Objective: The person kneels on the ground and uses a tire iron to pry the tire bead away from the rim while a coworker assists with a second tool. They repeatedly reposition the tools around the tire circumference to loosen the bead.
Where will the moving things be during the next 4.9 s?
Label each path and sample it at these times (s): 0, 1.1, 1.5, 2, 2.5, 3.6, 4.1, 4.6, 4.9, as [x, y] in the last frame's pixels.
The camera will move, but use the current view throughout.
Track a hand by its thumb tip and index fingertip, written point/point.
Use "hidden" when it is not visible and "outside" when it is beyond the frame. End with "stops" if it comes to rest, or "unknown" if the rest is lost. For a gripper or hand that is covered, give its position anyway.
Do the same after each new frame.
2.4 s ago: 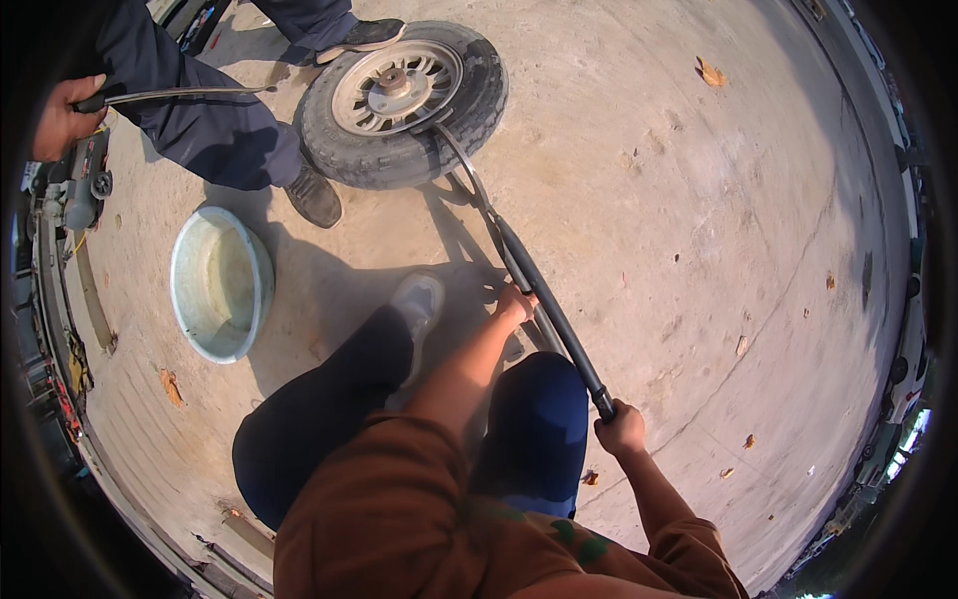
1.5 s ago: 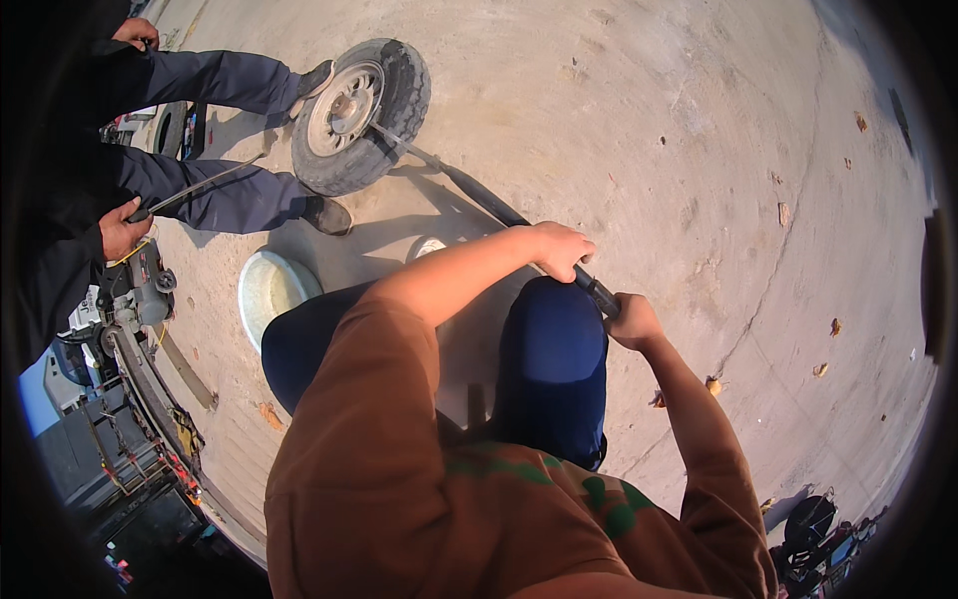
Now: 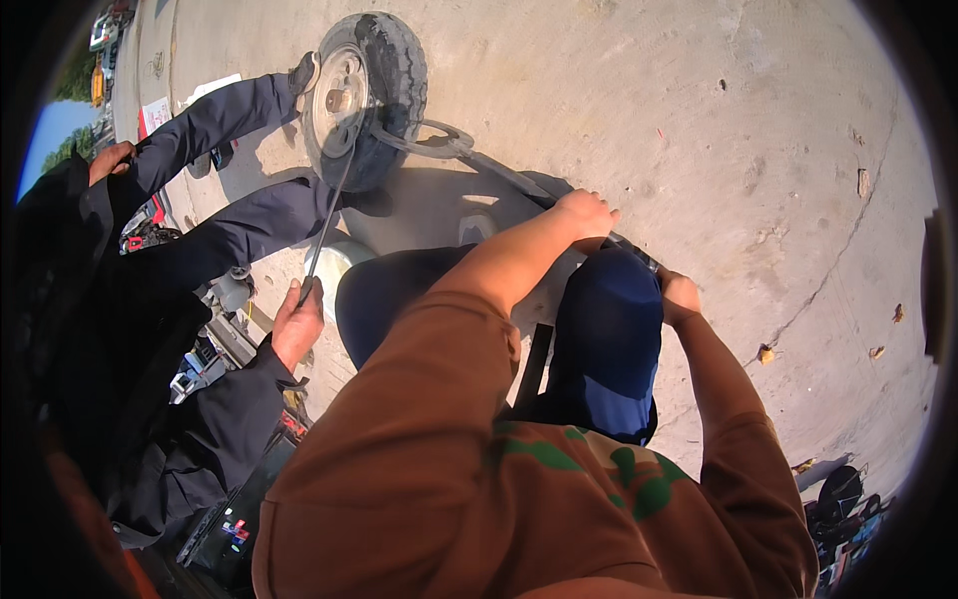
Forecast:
long black-handled bead breaker tongs: [527, 186] [518, 186] [520, 187] [503, 169] [484, 158] [475, 151] [474, 149] [482, 154] [482, 153]
small tire on a silver rim: [364, 103] [350, 102] [343, 102] [349, 99] [353, 98] [353, 94] stops
left hand: [601, 237]/[604, 217] [596, 214]/[614, 197] [577, 221]/[587, 216] [586, 227]/[578, 226] [591, 221]/[587, 219] stops
right hand: [653, 285]/[655, 282] [646, 264]/[652, 251] [634, 265]/[652, 244] [647, 259]/[650, 253] stops

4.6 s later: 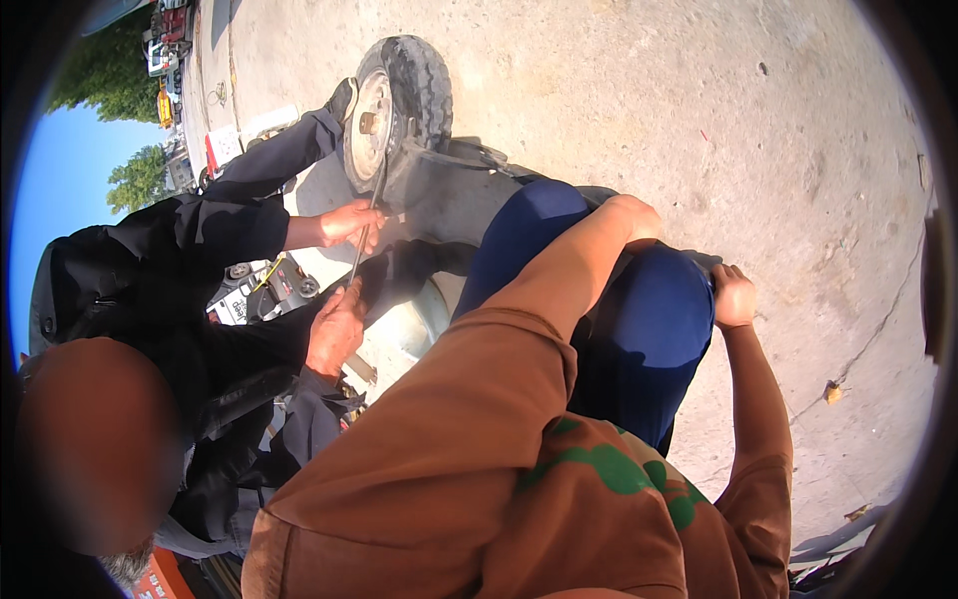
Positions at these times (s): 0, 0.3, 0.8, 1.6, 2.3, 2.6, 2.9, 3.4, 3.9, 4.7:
long black-handled bead breaker tongs: [521, 175] [521, 174] [522, 176] [526, 175] [544, 175] [546, 174] [550, 177] [560, 188] [561, 182] [580, 189]
left hand: [642, 242]/[640, 239] [642, 243]/[640, 240] [639, 245]/[636, 240] [640, 231]/[635, 228] [661, 209]/[660, 205] [683, 218]/[673, 218] [700, 241]/[695, 231] [643, 194]/[640, 180] [570, 179]/[575, 194] [593, 171]/[594, 190]
right hand: [712, 283]/[715, 278] [712, 283]/[714, 279] [708, 280]/[711, 276] [706, 276]/[711, 273] [707, 271]/[713, 264] [714, 273]/[716, 260] [710, 272]/[712, 261] [741, 263]/[741, 247] [567, 236]/[580, 225] [737, 248]/[734, 239]

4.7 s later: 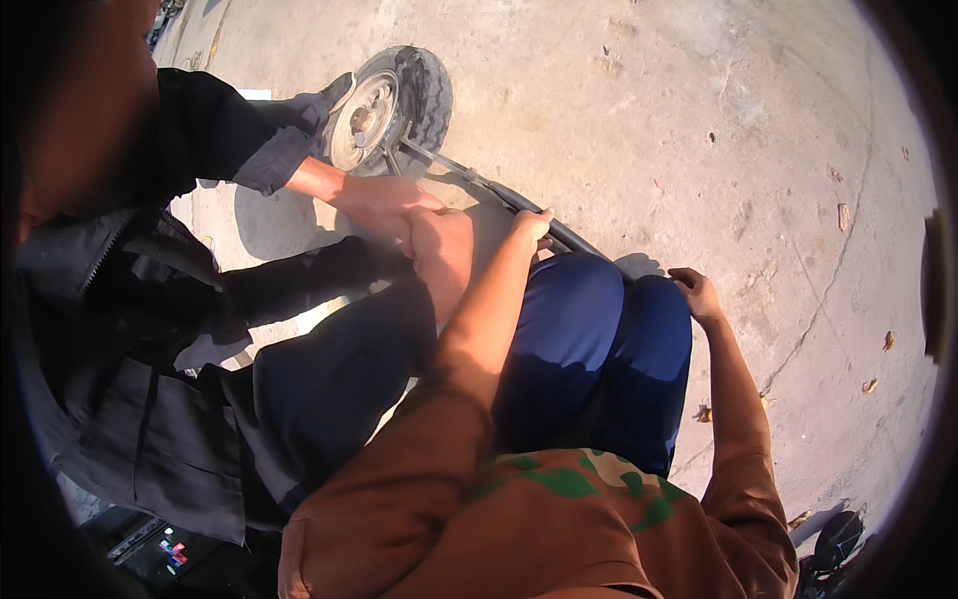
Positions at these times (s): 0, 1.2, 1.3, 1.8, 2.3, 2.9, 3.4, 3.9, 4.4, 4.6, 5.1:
small tire on a silver rim: [388, 115] [389, 114] [389, 118] [395, 119] [396, 128] [399, 129] [399, 130] [397, 135] [393, 130] stops
left hand: [553, 205]/[547, 224] [577, 260]/[559, 265] [588, 251]/[566, 258] [604, 237]/[588, 242] [597, 238]/[586, 247] [591, 238]/[596, 248] [583, 236]/[584, 245] [577, 237]/[581, 246] [573, 240]/[578, 251] stops
right hand: [672, 276]/[669, 271] [660, 297]/[657, 297] [665, 289]/[659, 299] [644, 314]/[656, 310] [642, 312]/[650, 306] [648, 313]/[655, 304] [640, 313]/[649, 304] stops

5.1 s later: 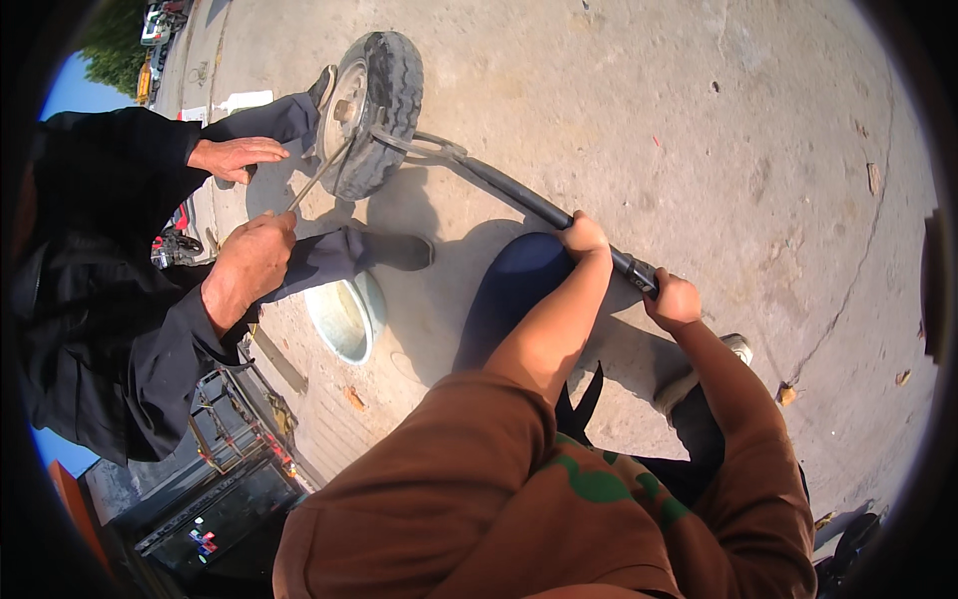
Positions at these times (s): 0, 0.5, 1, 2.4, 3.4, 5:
long black-handled bead breaker tongs: [522, 196] [522, 196] [525, 191] [539, 177] [554, 163] [531, 182]
small tire on a silver rim: [370, 115] [369, 115] [366, 115] [361, 124] [363, 133] [357, 135]
left hand: [573, 214]/[575, 224] [575, 213]/[567, 227] [577, 209]/[568, 226] [595, 192]/[583, 215] [612, 189]/[611, 194] [552, 177]/[587, 205]
right hand: [647, 294]/[657, 281] [649, 293]/[657, 279] [652, 290]/[660, 278] [663, 287]/[674, 280] [664, 312]/[682, 303] [665, 308]/[675, 298]

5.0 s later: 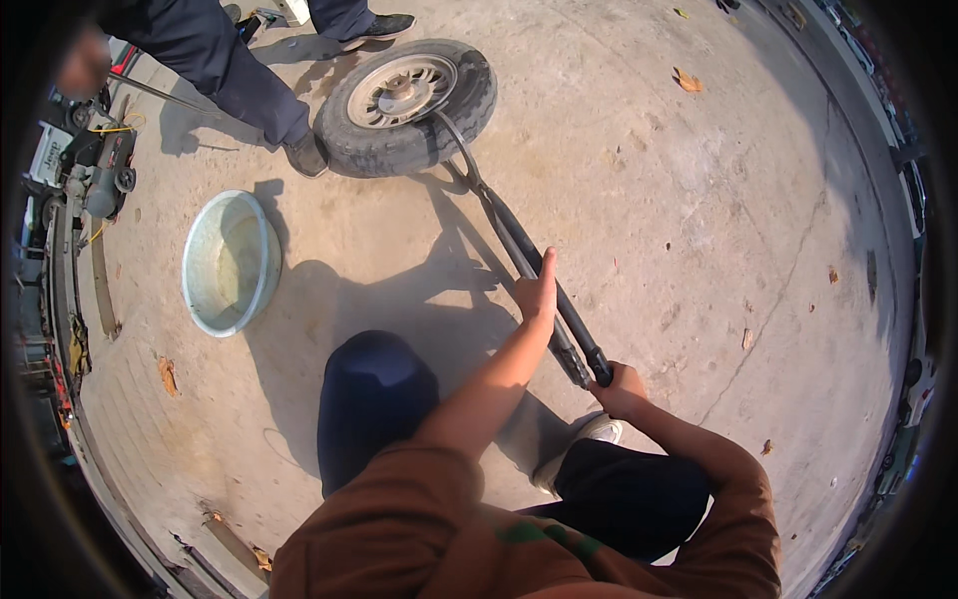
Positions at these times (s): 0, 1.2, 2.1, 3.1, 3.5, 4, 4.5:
long black-handled bead breaker tongs: [519, 244] [500, 257] [489, 256] [499, 251] [507, 245] stops
left hand: [543, 249]/[546, 285] [518, 265]/[515, 279] [513, 271]/[508, 275] [519, 260]/[515, 269] [527, 251]/[523, 265] stops
right hand: [592, 383]/[597, 379] [566, 393]/[573, 386] [564, 393]/[571, 387] [576, 386]/[574, 383] [589, 381]/[588, 379] [596, 376]/[595, 375] [585, 374]/[585, 371]

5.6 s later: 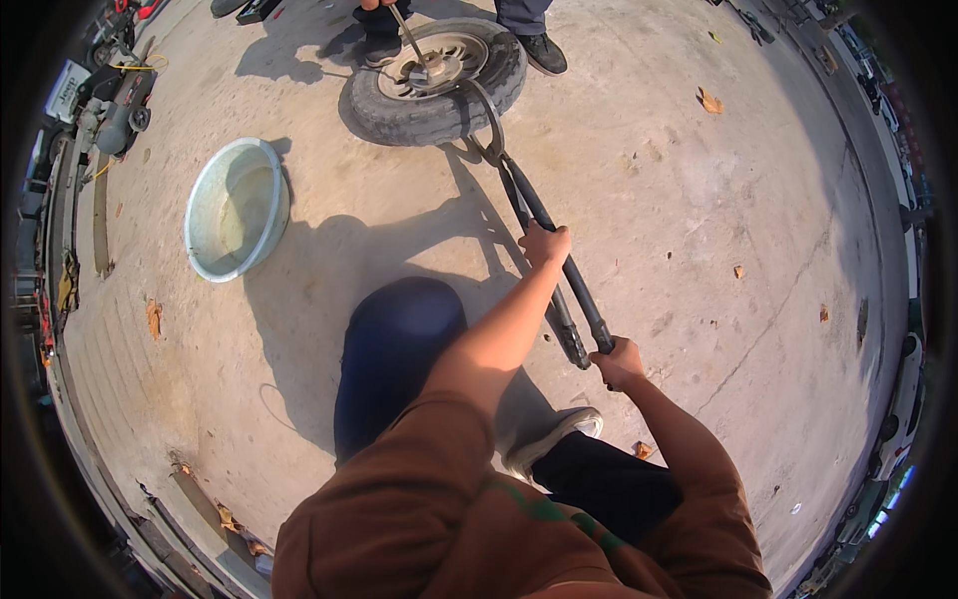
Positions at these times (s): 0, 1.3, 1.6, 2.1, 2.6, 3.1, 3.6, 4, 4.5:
long black-handled bead breaker tongs: [531, 213] [541, 222] [540, 219] [545, 226] [543, 221] [532, 218] [523, 223] [516, 225] [512, 234]
left hand: [558, 231]/[533, 228] [550, 248]/[536, 245] [463, 138]/[458, 143] [444, 115]/[446, 125] [442, 119]/[444, 128] [575, 322]/[575, 301] [561, 321]/[576, 310] [555, 324]/[571, 308] [546, 328]/[556, 314]
right hand: [592, 356]/[598, 357] [602, 356]/[607, 349] [606, 357]/[610, 349] [613, 360]/[624, 361] [613, 359]/[617, 355] [600, 359]/[599, 360] [591, 362]/[589, 358] [581, 363]/[581, 359] [574, 360]/[576, 360]

